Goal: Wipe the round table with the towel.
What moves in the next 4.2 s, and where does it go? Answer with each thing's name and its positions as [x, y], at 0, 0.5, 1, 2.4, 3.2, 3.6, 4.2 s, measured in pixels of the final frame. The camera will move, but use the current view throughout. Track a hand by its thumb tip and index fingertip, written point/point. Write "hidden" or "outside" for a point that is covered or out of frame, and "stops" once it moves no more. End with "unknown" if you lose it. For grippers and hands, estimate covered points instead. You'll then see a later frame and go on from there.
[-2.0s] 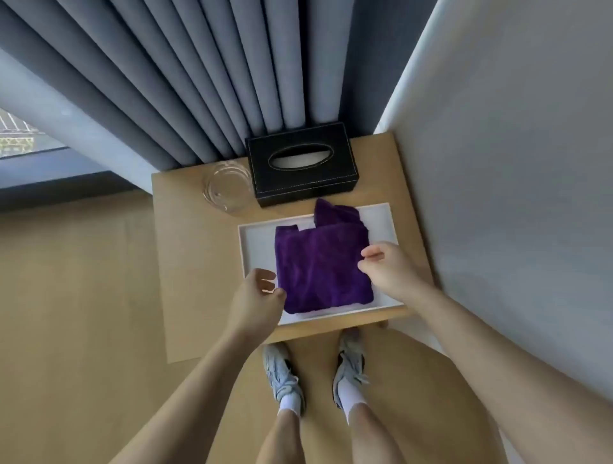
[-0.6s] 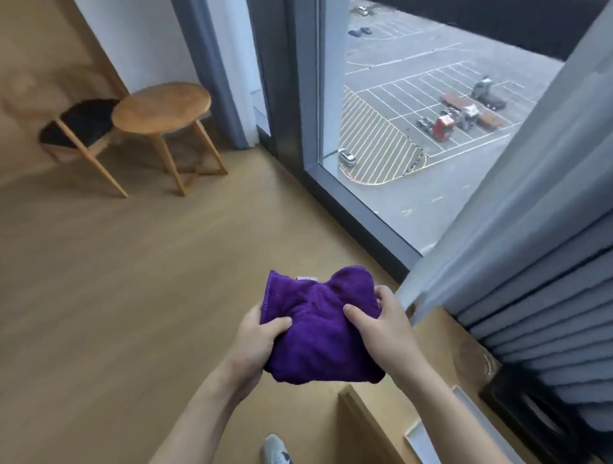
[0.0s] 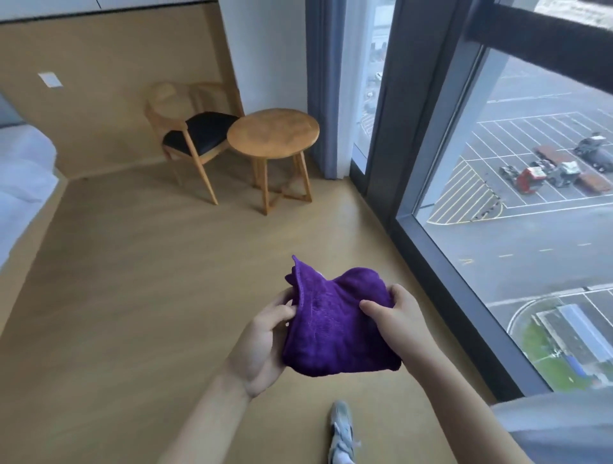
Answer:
purple towel: [337, 325] [268, 204] [221, 139] [241, 84] [285, 98] [291, 128] [294, 131]
left hand: [304, 309]/[323, 283] [257, 182]/[263, 172] [222, 129]/[227, 120] [221, 90]/[227, 86] [270, 99]/[273, 99] [276, 122]/[283, 122] [282, 127]/[290, 123]
right hand: [364, 304]/[372, 304] [275, 200]/[287, 196] [220, 120]/[226, 136] [262, 75]/[258, 78] [300, 89]/[298, 92] [292, 126]/[299, 126] [286, 135]/[293, 128]

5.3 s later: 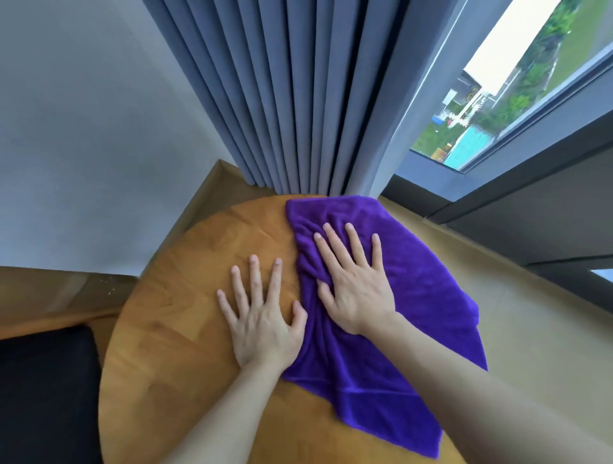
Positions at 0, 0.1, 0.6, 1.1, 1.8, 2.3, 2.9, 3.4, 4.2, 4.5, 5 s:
purple towel: [383, 316] [388, 313] [394, 305] [391, 324] [378, 312] [386, 322] [375, 316] [368, 299] [369, 291] [365, 277] [364, 279]
left hand: [293, 306]/[273, 261] [294, 302]/[274, 261] [292, 301]/[269, 264] [290, 303]/[271, 266] [285, 301]/[269, 262] [287, 304]/[269, 268] [285, 307]/[269, 278] [285, 306]/[266, 263] stops
right hand: [322, 281]/[323, 236] [321, 274]/[327, 230] [353, 262]/[355, 216] [342, 315]/[325, 264] [320, 294]/[309, 245] [341, 319]/[315, 273] [335, 319]/[302, 280] [312, 294]/[296, 250] [335, 267]/[310, 228] [304, 266]/[302, 221] [307, 254]/[302, 209]

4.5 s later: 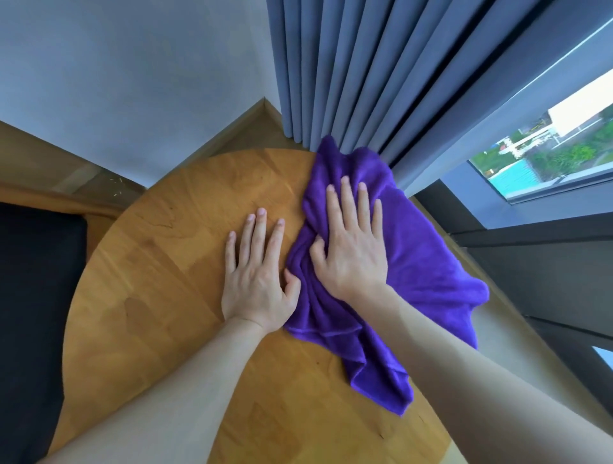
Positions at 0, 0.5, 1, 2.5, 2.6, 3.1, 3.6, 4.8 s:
purple towel: [378, 273] [377, 275] [375, 284] [369, 301] [371, 304] [369, 302] [369, 293] [342, 265]
left hand: [285, 271]/[276, 219] [285, 270]/[278, 219] [282, 269]/[274, 218] [281, 271]/[273, 228] [281, 269]/[273, 226] [282, 271]/[274, 228] [281, 270]/[273, 226] [247, 262]/[241, 212]
right hand: [320, 239]/[334, 191] [327, 227]/[339, 178] [335, 242]/[343, 190] [320, 282]/[308, 230] [333, 287]/[314, 236] [314, 280]/[306, 230] [315, 267]/[305, 219] [275, 222]/[287, 176]

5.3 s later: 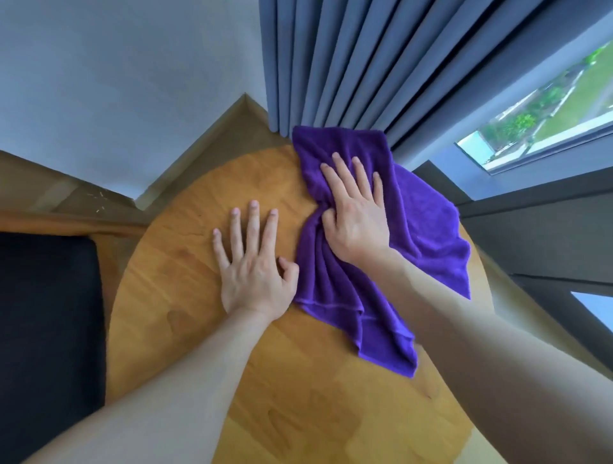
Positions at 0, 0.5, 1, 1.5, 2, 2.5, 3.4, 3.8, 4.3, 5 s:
purple towel: [375, 244] [378, 262] [373, 264] [372, 253] [380, 249] [376, 254] [368, 252] [374, 251] [374, 254] [363, 236]
right hand: [334, 211]/[327, 167] [348, 235]/[330, 189] [322, 264]/[301, 219] [304, 218]/[303, 175] [321, 213]/[324, 168] [324, 223]/[317, 175] [307, 234]/[299, 191] [311, 210]/[307, 162] [324, 225]/[314, 179] [299, 206]/[297, 160]

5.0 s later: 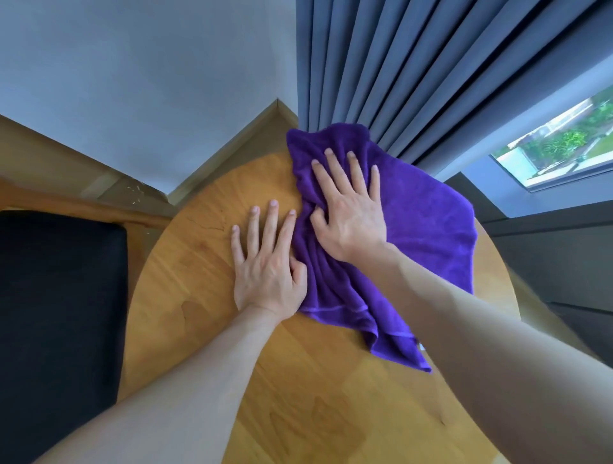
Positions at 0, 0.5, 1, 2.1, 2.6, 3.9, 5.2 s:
purple towel: [381, 244] [381, 245] [384, 252] [367, 269] [312, 266] [325, 249] [314, 266]
left hand: [291, 260]/[288, 211] [290, 259]/[289, 210] [290, 260]/[287, 210] [234, 272]/[215, 220] [224, 263]/[202, 219] [234, 264]/[211, 217] [222, 271]/[204, 229]
right hand: [318, 208]/[320, 163] [326, 212]/[322, 164] [342, 228]/[320, 179] [323, 267]/[296, 216] [245, 257]/[238, 209] [259, 238]/[252, 190] [264, 268]/[239, 224]

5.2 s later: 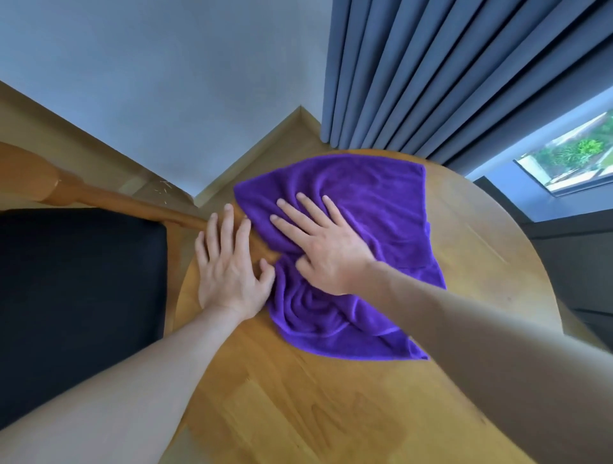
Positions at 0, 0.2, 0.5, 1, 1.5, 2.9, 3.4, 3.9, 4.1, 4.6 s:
purple towel: [350, 256] [369, 247] [358, 252] [373, 241] [364, 245] [343, 248] [346, 242] [346, 236] [338, 258] [338, 250]
left hand: [260, 261]/[242, 221] [263, 260]/[245, 216] [266, 259]/[249, 217] [268, 255]/[251, 211] [260, 257]/[244, 211] [256, 258]/[241, 215] [256, 258]/[241, 214] [253, 255]/[240, 212] [254, 255]/[242, 220] [251, 249]/[236, 208]
right hand: [302, 257]/[277, 216] [332, 227]/[312, 181] [300, 261]/[283, 215] [305, 224]/[302, 172] [308, 226]/[299, 166] [287, 255]/[274, 206] [279, 239]/[266, 188] [283, 232]/[279, 183] [290, 272]/[268, 229] [285, 234]/[286, 188]

